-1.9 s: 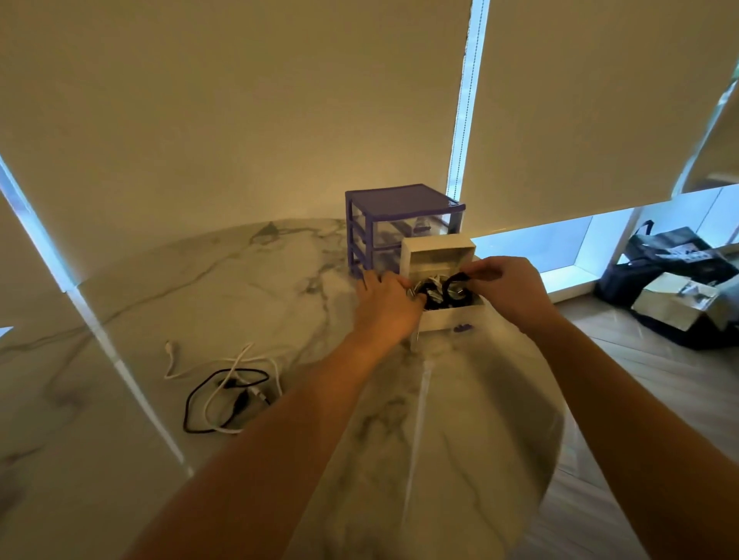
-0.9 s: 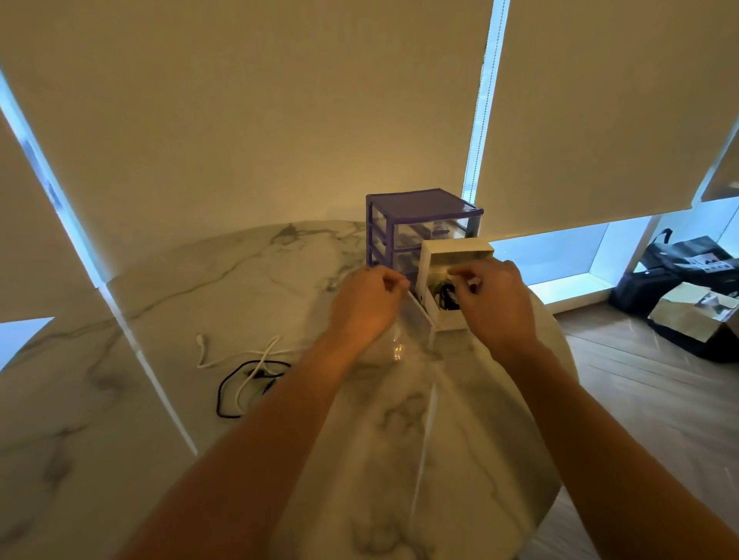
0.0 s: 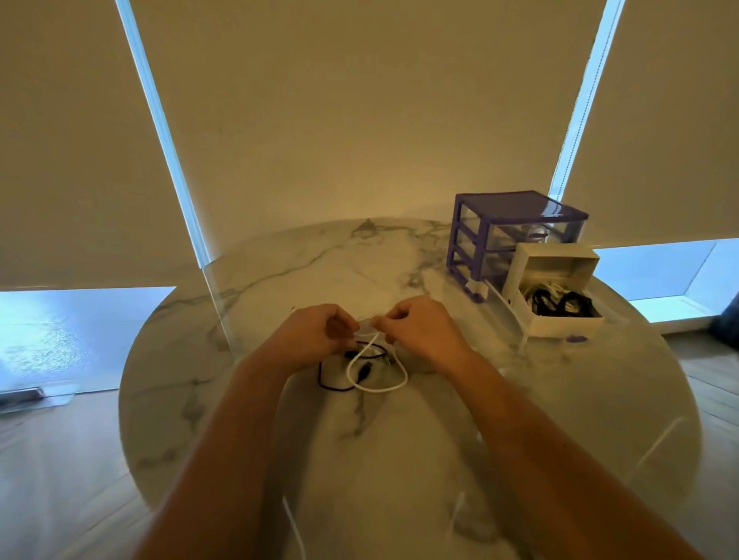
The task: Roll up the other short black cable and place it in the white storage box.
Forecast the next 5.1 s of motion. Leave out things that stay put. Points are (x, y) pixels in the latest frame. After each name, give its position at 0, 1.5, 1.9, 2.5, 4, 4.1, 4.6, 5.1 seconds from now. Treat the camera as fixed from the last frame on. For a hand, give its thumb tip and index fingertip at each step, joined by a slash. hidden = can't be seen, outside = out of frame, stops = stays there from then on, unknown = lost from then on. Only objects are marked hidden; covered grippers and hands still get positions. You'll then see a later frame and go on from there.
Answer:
short black USB cable: (349, 368) (389, 306) (362, 294) (363, 289) (377, 302) (378, 302) (385, 298) (375, 299)
white data cable: (372, 363) (402, 335) stops
left hand: (360, 344)/(355, 330) (380, 265)/(397, 287) (357, 258)/(369, 269) (350, 269)/(370, 270) (365, 268)/(375, 292) (366, 269)/(377, 293) (371, 279)/(380, 272) (370, 276)/(371, 269)
right hand: (371, 317)/(381, 334) (396, 274)/(392, 262) (371, 305)/(369, 298) (394, 267)/(378, 287) (382, 280)/(376, 265) (384, 279)/(379, 271) (400, 278)/(399, 282) (388, 282)/(386, 289)

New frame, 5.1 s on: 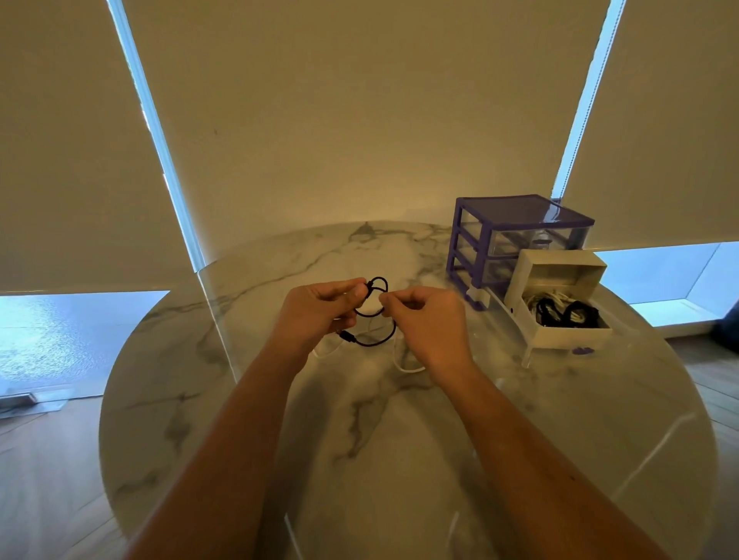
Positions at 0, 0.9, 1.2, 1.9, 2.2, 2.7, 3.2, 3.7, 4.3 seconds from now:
short black USB cable: (372, 309) (377, 308) (357, 283) (385, 287) (386, 289) (350, 287) (375, 292) (382, 293) (375, 304)
left hand: (367, 285)/(368, 277) (367, 286)/(374, 291) (336, 265)/(344, 265) (366, 283)/(373, 281) (368, 282)/(372, 279) (329, 262)/(332, 259) (362, 270)/(369, 269) (365, 274)/(368, 284) (364, 278)/(368, 280)
right hand: (385, 291)/(383, 297) (389, 290)/(385, 285) (374, 304)/(368, 299) (397, 281)/(383, 280) (370, 303)/(365, 285) (360, 355)/(362, 336) (385, 287)/(380, 288) (397, 281)/(390, 278) (388, 294)/(380, 283)

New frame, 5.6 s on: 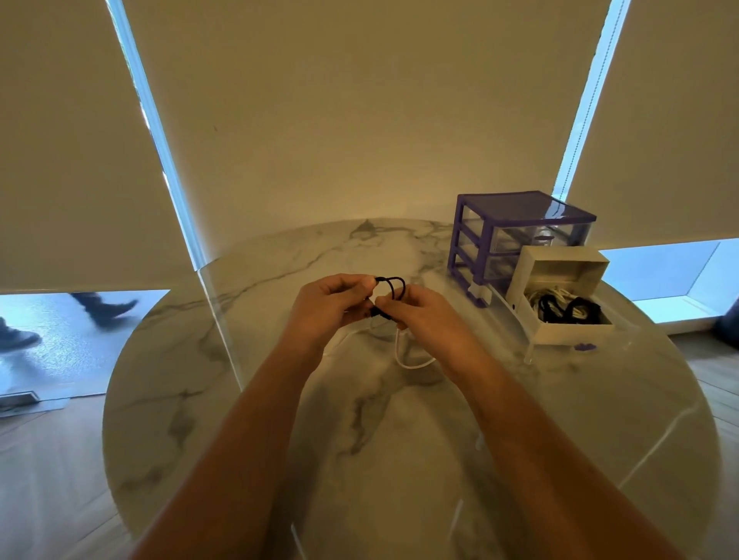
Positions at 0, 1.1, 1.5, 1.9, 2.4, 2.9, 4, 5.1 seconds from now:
short black USB cable: (387, 292) (367, 286) (372, 292) (375, 296) stops
left hand: (372, 281)/(376, 282) (342, 273)/(352, 266) (362, 270)/(363, 270) (371, 273)/(379, 284) (372, 279)/(380, 284) (372, 278)/(377, 277) (374, 277)/(374, 285) (375, 286)/(382, 287)
right hand: (377, 296)/(379, 303) (377, 314)/(372, 297) (378, 297)/(379, 293) (387, 296)/(387, 293) (394, 301)/(392, 290) (383, 305)/(390, 288) (376, 301)/(380, 282) (387, 294)/(386, 281)

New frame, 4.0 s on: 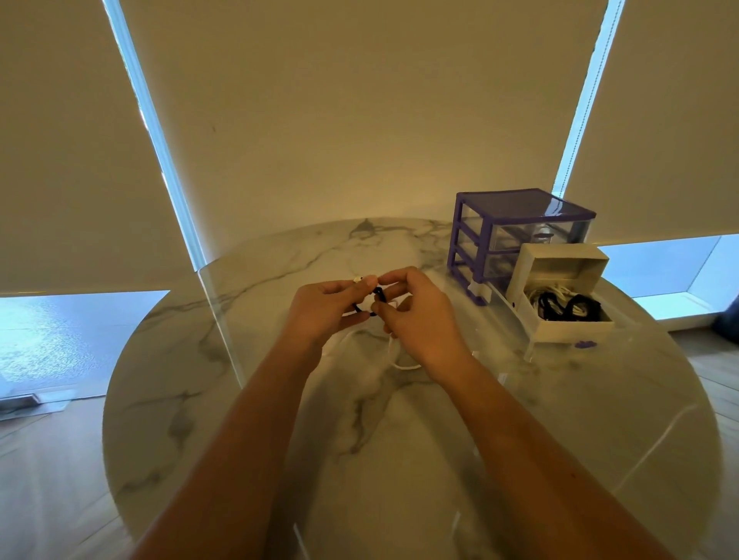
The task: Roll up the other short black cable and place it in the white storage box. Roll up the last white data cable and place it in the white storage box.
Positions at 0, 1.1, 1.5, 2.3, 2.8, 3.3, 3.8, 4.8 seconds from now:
short black USB cable: (372, 299) (372, 297) (384, 295) (565, 293) (561, 285) (550, 289) (548, 288) (543, 286)
white data cable: (390, 349) (390, 349) (390, 349) (390, 349) (390, 349) (390, 349) (390, 349) (381, 287)
left hand: (374, 276)/(374, 284) (375, 285)/(381, 286) (379, 287)/(381, 276) (536, 268)/(532, 281) (539, 300)/(514, 286) (534, 298)/(518, 284) (441, 271)/(438, 273) (358, 273)/(364, 283)
right hand: (376, 300)/(380, 281) (387, 293)/(386, 280) (396, 294)/(390, 281) (563, 302)/(560, 293) (575, 283)/(572, 272) (558, 283)/(550, 277) (490, 282)/(491, 284) (418, 297)/(400, 297)

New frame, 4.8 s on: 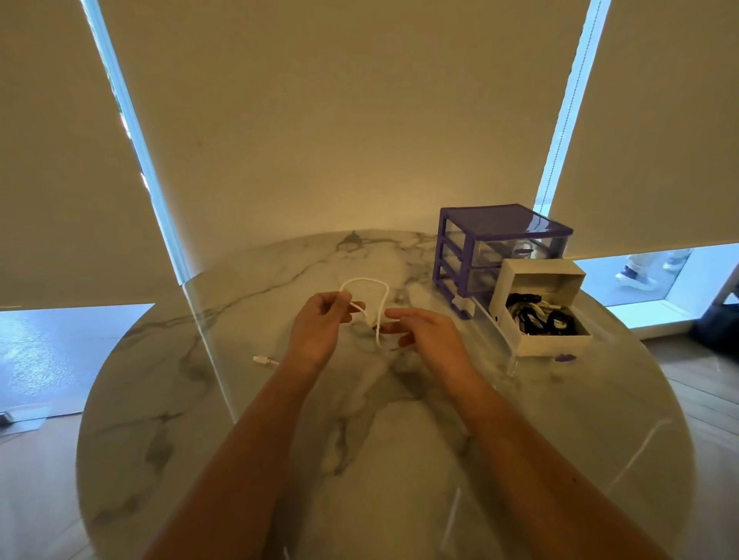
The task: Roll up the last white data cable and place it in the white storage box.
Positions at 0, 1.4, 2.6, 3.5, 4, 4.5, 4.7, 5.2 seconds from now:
white data cable: (365, 305) (335, 301) (365, 295) (329, 313) (357, 313) (366, 316) (348, 310) (357, 309)
left hand: (343, 289)/(350, 298) (314, 263)/(334, 243) (342, 281)/(340, 301) (321, 266)/(338, 260) (352, 297)/(370, 311) (356, 291)/(341, 316) (337, 283)/(335, 305) (348, 287)/(373, 297)
right hand: (403, 313)/(385, 313) (354, 328)/(346, 319) (391, 292)/(378, 286) (354, 343)/(341, 354) (368, 308)/(361, 330) (385, 300)/(381, 316) (379, 315)/(365, 319) (367, 306)/(354, 293)

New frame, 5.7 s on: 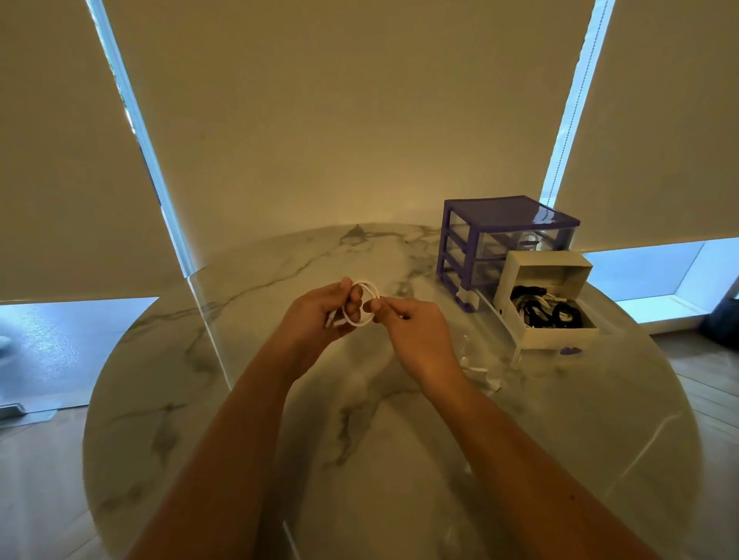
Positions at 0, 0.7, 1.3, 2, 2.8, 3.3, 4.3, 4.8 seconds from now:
white data cable: (360, 304) (381, 298) (371, 301) (373, 310) (329, 277) (371, 288) (391, 295) (320, 264)
left hand: (352, 281)/(363, 299) (371, 298)/(380, 285) (368, 304)/(375, 290) (364, 292)/(381, 311) (302, 270)/(315, 272) (347, 280)/(360, 286) (369, 286)/(380, 284) (294, 260)/(306, 255)
right hand: (376, 298)/(364, 300) (398, 299)/(384, 303) (390, 299)/(375, 305) (391, 303)/(378, 316) (400, 330)/(398, 330) (413, 314)/(407, 318) (386, 301)/(377, 292) (414, 338)/(399, 329)

